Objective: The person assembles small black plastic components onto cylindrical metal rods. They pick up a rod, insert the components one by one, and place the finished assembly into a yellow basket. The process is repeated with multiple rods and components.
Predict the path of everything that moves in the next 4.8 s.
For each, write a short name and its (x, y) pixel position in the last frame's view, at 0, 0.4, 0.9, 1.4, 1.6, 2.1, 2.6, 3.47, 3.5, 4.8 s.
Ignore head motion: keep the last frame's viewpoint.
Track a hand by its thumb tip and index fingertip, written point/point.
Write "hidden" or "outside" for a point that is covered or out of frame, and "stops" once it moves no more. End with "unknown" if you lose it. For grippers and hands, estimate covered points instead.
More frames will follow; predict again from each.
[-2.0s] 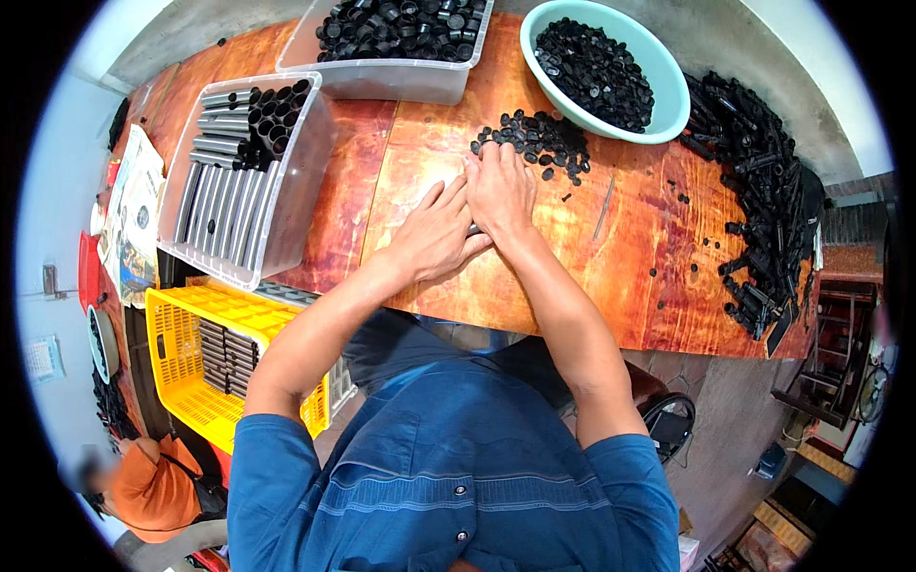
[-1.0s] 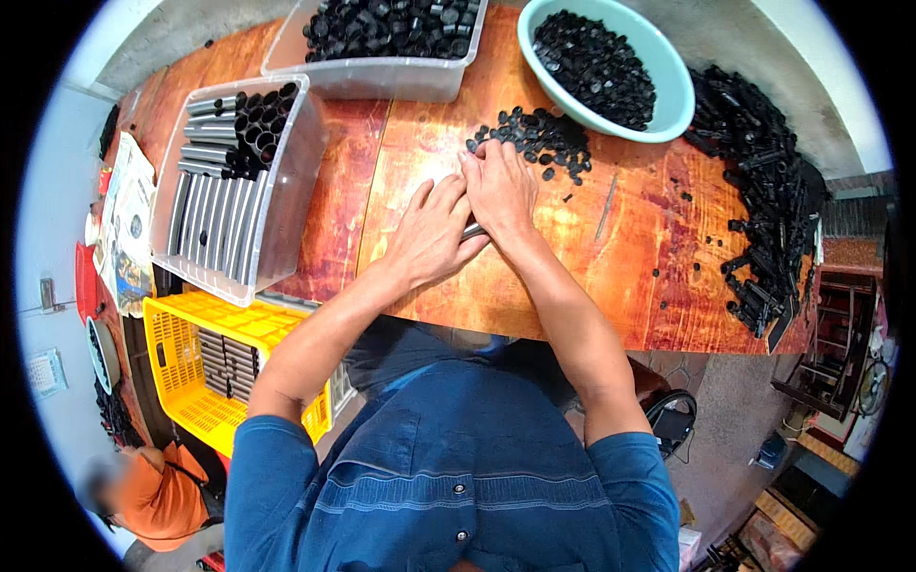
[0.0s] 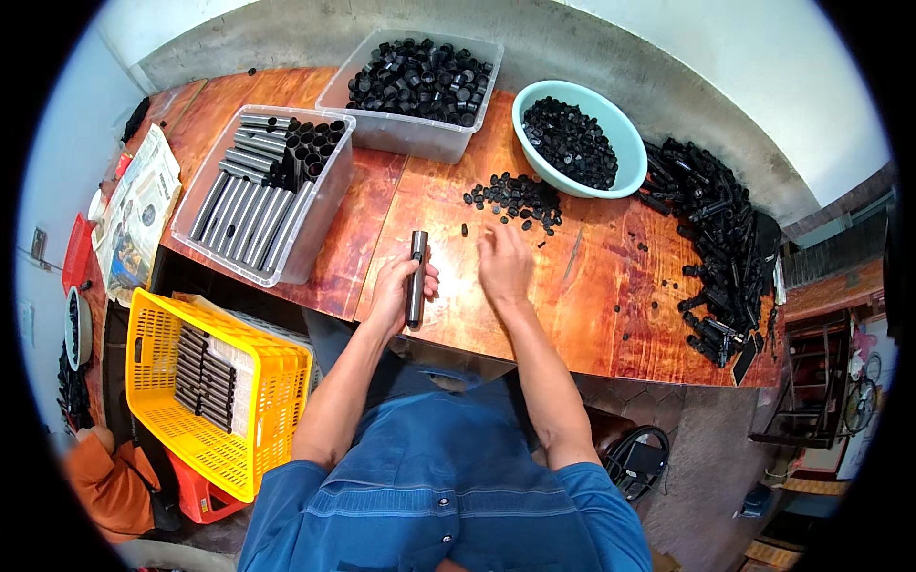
dark metal tube with side hole: (417, 279) (424, 281) (427, 278) (456, 304) (456, 305) (452, 311) (449, 315) (453, 333) (453, 333) (463, 343)
small black oval button cap: hidden hidden (528, 211) (473, 292) (467, 291) hidden hidden hidden hidden hidden
left hand: (415, 262)/(429, 254) (424, 267)/(439, 255) (429, 265)/(443, 260) (460, 296)/(475, 278) (461, 297)/(477, 279) (465, 291)/(475, 285) (458, 296)/(471, 298) (467, 306)/(480, 312) (468, 306)/(480, 311) (466, 329)/(483, 328)
right hand: (484, 240)/(488, 230) (527, 213)/(532, 208) (529, 210)/(535, 206) (482, 299)/(478, 287) (478, 294)/(472, 283) (473, 301)/(470, 287) (479, 284)/(480, 264) (474, 297)/(472, 278) (474, 298)/(472, 279) (474, 315)/(479, 288)

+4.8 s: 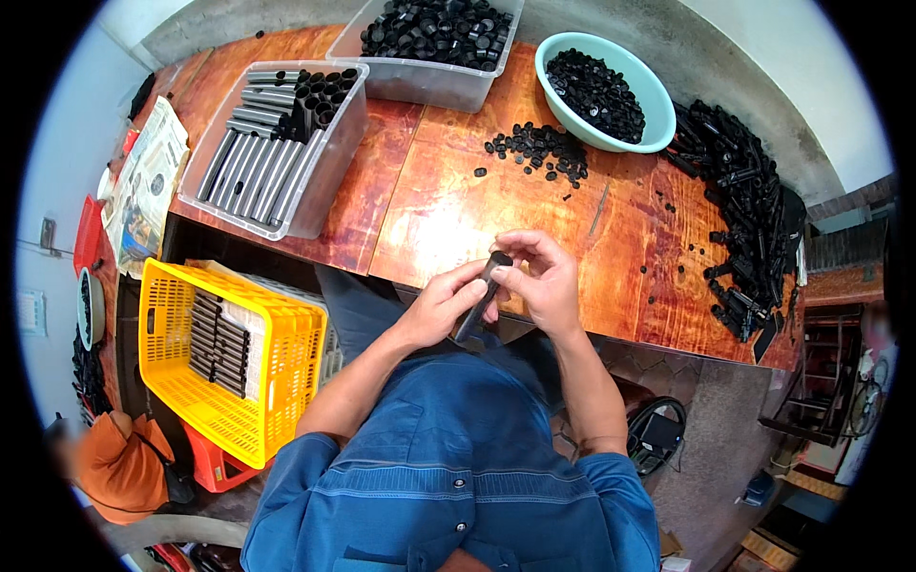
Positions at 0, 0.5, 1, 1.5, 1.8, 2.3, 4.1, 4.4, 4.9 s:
dark metal tube with side hole: (482, 297) (478, 301) (475, 305) (471, 258) (475, 229) (468, 225) (473, 256) (474, 256) (471, 246)
left hand: (486, 282)/(504, 282) (483, 264)/(506, 271) (484, 267)/(504, 276) (491, 260)/(494, 241) (493, 239)/(496, 207) (486, 235)/(497, 211) (482, 267)/(479, 222) (482, 264)/(482, 221) (482, 255)/(484, 211)
right hand: (494, 268)/(500, 239) (495, 256)/(496, 241) (497, 260)/(498, 241) (505, 243)/(502, 231) (503, 216)/(501, 207) (510, 226)/(506, 210) (479, 201)/(498, 197) (479, 201)/(498, 196) (481, 192)/(498, 189)

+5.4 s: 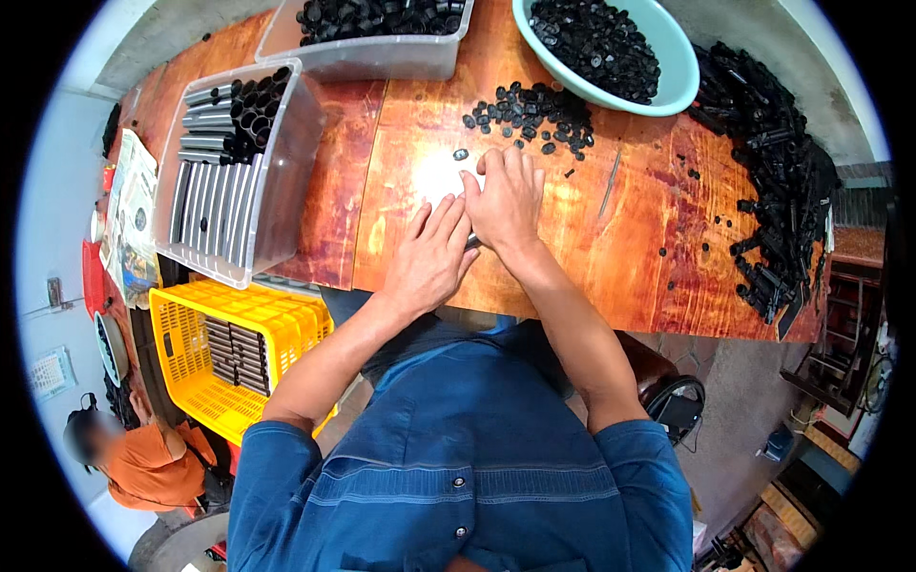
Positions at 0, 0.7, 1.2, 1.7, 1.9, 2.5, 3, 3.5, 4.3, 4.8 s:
dark metal tube with side hole: (462, 246) (417, 217) (441, 234) (456, 250) (462, 255) (464, 262) (463, 260) (469, 265) (466, 283) (456, 287)
small black oval button cap: hidden (471, 225) (483, 227) (495, 229) (494, 236) (487, 250) (483, 250) (485, 248) (473, 260) hidden
left hand: (474, 252)/(469, 205) (412, 209)/(432, 212) (424, 219)/(450, 215) (441, 235)/(464, 238) (444, 240)/(469, 244) (448, 242)/(474, 248) (449, 245)/(468, 244) (456, 249)/(476, 250) stops
right hand: (465, 176)/(484, 170) (493, 159)/(495, 163) (475, 234)/(477, 227) (493, 236)/(492, 217) (496, 242)/(496, 225) (490, 250)/(488, 238) (482, 260)/(478, 243) (486, 260)/(486, 239) (471, 272)/(474, 254) (475, 270)/(478, 246)

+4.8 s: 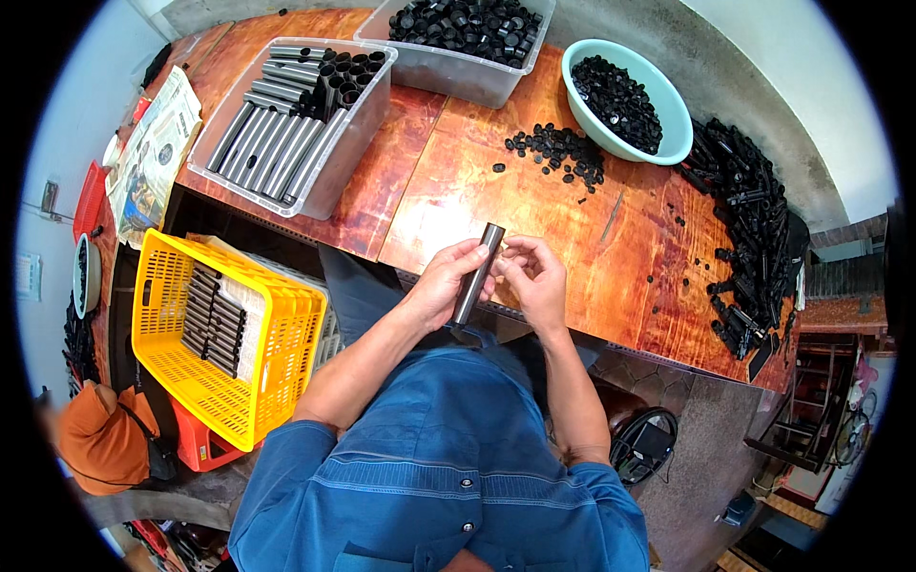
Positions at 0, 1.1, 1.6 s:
dark metal tube with side hole: (478, 275) (430, 279) (211, 336)
left hand: (484, 244)/(498, 250) (429, 262)/(446, 275) (201, 320)/(210, 319)
right hand: (497, 262)/(504, 243) (532, 249)/(530, 248) (538, 244)/(538, 244)

